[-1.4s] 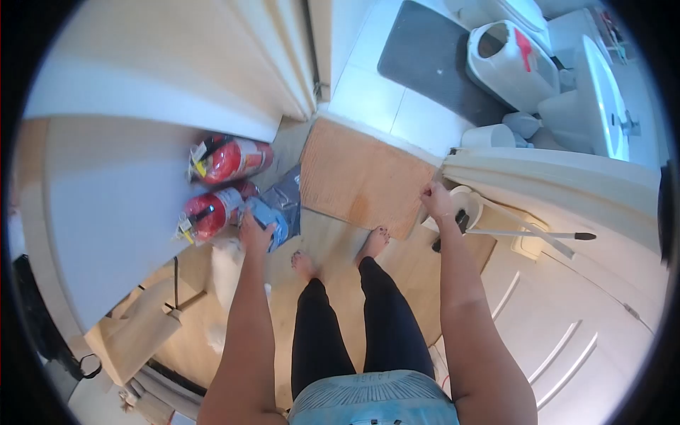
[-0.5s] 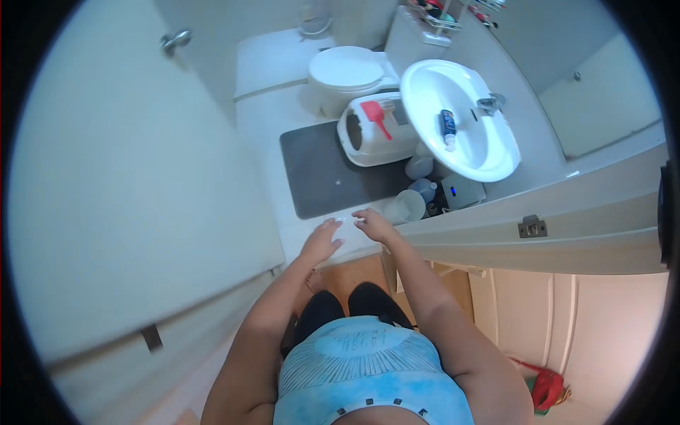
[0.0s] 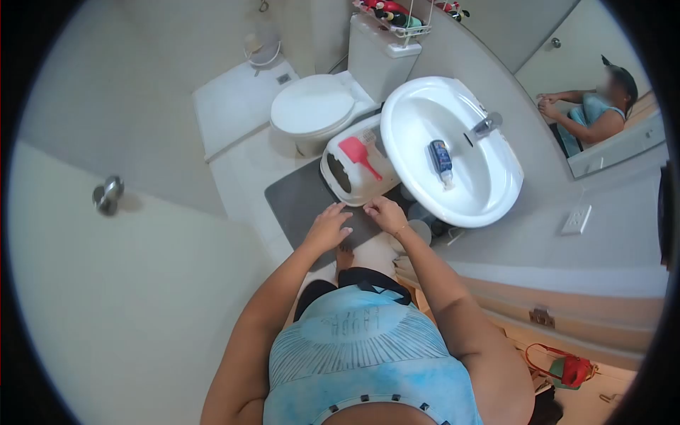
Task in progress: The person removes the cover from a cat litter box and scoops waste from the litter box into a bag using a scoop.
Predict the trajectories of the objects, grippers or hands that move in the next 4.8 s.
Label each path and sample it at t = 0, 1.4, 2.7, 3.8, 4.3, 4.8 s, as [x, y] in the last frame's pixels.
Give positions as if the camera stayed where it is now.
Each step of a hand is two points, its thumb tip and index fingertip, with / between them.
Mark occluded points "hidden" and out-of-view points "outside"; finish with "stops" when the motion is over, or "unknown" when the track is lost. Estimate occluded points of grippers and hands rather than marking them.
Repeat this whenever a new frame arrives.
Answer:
pink litter scoop: [358, 154] [359, 150] [344, 176] [324, 365] [306, 348] [322, 355]
white litter scoop: [368, 139] [368, 139] hidden [345, 376] [326, 357] hidden
left hand: [346, 233]/[348, 213] [348, 144]/[358, 138] [343, 153]/[367, 155] [374, 358]/[384, 375] [375, 352]/[382, 361] [382, 351]/[389, 361]
right hand: [368, 212]/[368, 208] [368, 153]/[374, 148] [336, 168]/[348, 172] [333, 363]/[333, 367] [323, 349]/[322, 350] [345, 362]/[342, 361]

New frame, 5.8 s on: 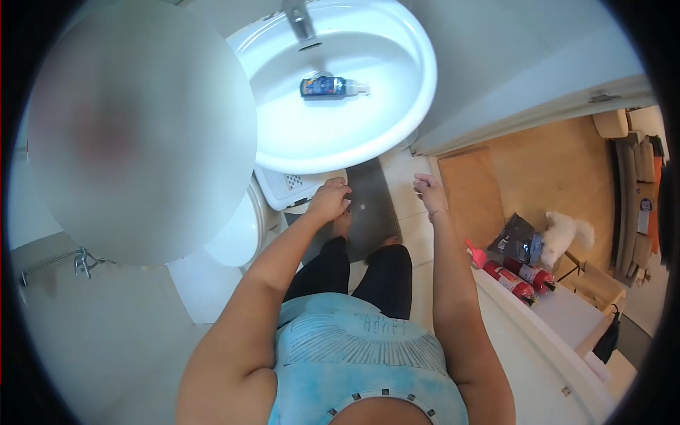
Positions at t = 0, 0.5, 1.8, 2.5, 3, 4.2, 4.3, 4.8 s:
white litter box cover: [297, 186] [297, 186] [297, 148] [318, 179] [320, 187] [340, 196] [350, 191] [419, 84]
left hand: [345, 204]/[349, 193] [300, 211]/[300, 196] [301, 201]/[302, 189] [318, 237]/[322, 225] [273, 201]/[278, 197] unknown
right hand: [415, 181]/[415, 175] [358, 209]/[358, 206] [325, 193]/[337, 196] [347, 217]/[357, 218] [374, 210]/[379, 205] [382, 211]/[383, 212] [396, 204]/[396, 206] [461, 48]/[459, 59]

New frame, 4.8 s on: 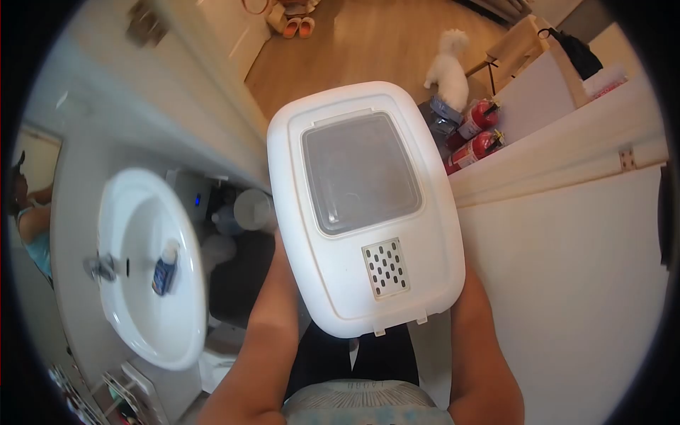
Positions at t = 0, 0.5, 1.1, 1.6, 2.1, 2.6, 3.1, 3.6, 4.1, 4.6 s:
white litter box cover: [365, 208] [376, 8] [471, 107] [443, 113] [489, 111] [588, 111] hidden outside outside outside
right hand: [408, 205]/[405, 204] [443, 87]/[437, 94] [474, 164]/[468, 166] [448, 146]/[442, 148] [470, 144]/[462, 145] [508, 124]/[503, 126] [552, 89]/[542, 76] [455, 48]/[449, 30] [345, 52]/[349, 44] [317, 40]/[329, 35]

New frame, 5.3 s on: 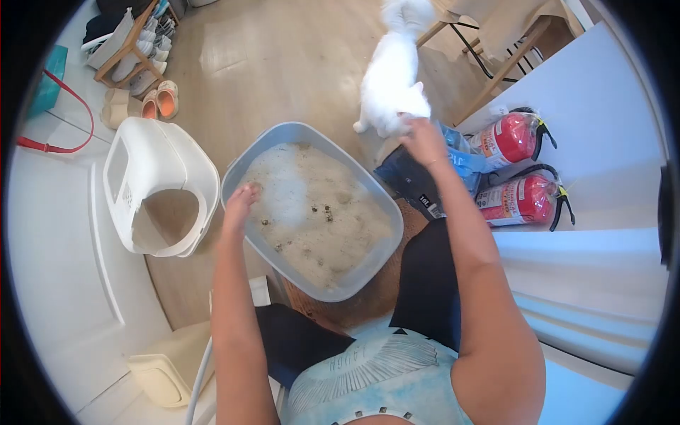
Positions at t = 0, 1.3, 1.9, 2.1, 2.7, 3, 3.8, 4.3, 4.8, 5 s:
blue and gray plastic bag: [441, 170] [281, 146] [232, 140] [175, 150] [182, 194] [177, 208] [258, 182] [257, 172] [267, 167] [271, 165]
pink litter scoop: [448, 228] [448, 228] [448, 228] [448, 228] [448, 228] [448, 228] [448, 228] [448, 228] [450, 238] [451, 193]
gray litter tray: [312, 210] [312, 210] [312, 210] [309, 210] [307, 193] [329, 168] [331, 141] [327, 134] stops
left hand: [247, 187]/[251, 183] [245, 143]/[253, 130] [183, 155]/[184, 144] [127, 193]/[127, 157] [143, 252]/[130, 208] [151, 264]/[135, 221] [232, 189]/[229, 167] [233, 178]/[225, 153] [247, 170]/[246, 147] [248, 163]/[250, 144]
right hand: [401, 139]/[405, 123] [313, 138]/[299, 123] [335, 117]/[329, 103] [355, 169]/[362, 168] [344, 134]/[352, 135] [379, 126]/[386, 127] [333, 216]/[324, 214] [428, 184]/[430, 172] [441, 260]/[450, 257] [445, 220]/[456, 215]

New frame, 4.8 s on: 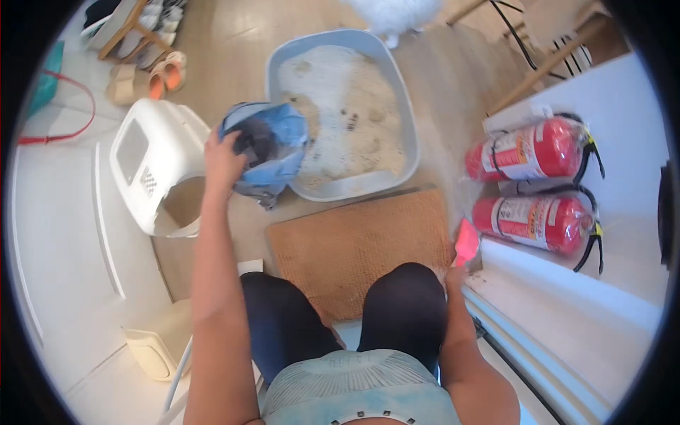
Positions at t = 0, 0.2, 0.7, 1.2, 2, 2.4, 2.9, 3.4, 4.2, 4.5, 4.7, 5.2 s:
blue and gray plastic bag: [266, 149] [257, 149] [256, 141] [259, 139] [250, 135] [252, 139] [255, 140] [257, 140] [256, 139] stops
pink litter scoop: [465, 244] [470, 204] [291, 96] [328, 96] [368, 119] [344, 114] [337, 97] [326, 94] [329, 86] [314, 99] [304, 97] [301, 90]
left hand: [236, 156]/[237, 130] [235, 150]/[238, 128] [249, 141]/[251, 131] [235, 135]/[233, 124] [211, 139]/[217, 119] [213, 153]/[218, 131] [216, 150]/[221, 127] [227, 149]/[227, 126] [227, 151]/[222, 122] [224, 148]/[221, 120] [222, 150]/[220, 123] [223, 157]/[219, 129]
right hand: [452, 266]/[462, 265] [461, 232]/[474, 227] [331, 121]/[337, 114] [364, 115]/[365, 111] [384, 128]/[390, 130] [358, 125]/[359, 122] [367, 122]/[368, 113] [363, 117]/[364, 109] [366, 109]/[367, 102] [340, 114]/[345, 111] [320, 110]/[325, 109] [325, 112]/[328, 103]

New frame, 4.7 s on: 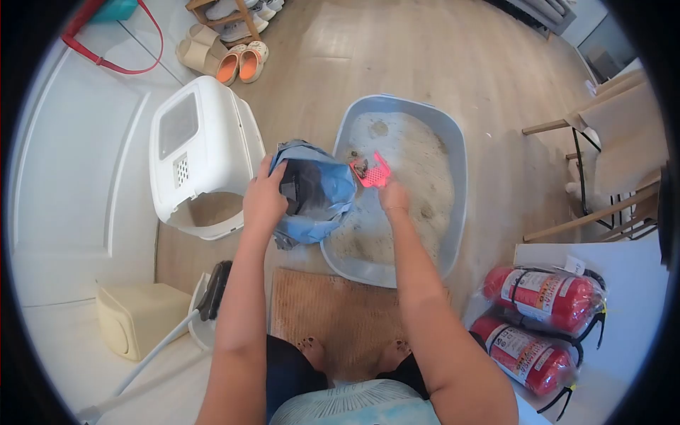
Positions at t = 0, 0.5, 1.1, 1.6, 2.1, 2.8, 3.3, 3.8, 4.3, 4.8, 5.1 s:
blue and gray plastic bag: [312, 193] [310, 196] [308, 196] [311, 199] [297, 201] [301, 204] [304, 206] [305, 203] stops
pink litter scoop: [373, 172] [373, 164] [364, 158] [389, 163] [398, 176] [360, 194] [415, 216] [442, 260] [440, 253] [418, 222] [427, 195]
left hand: [274, 194]/[283, 163] [271, 202]/[279, 170] [270, 204]/[279, 172] [277, 204]/[285, 171] [263, 204]/[267, 169] [273, 203]/[278, 170] stops
right hand: [379, 185]/[384, 185] [383, 191]/[389, 181] [364, 186]/[373, 175] [401, 197]/[407, 184] [417, 213]/[421, 198] [397, 219]/[396, 203] [444, 235]/[443, 230] [447, 250]/[449, 249] [450, 260]/[451, 253] [433, 222]/[435, 220] [443, 197]/[444, 197]

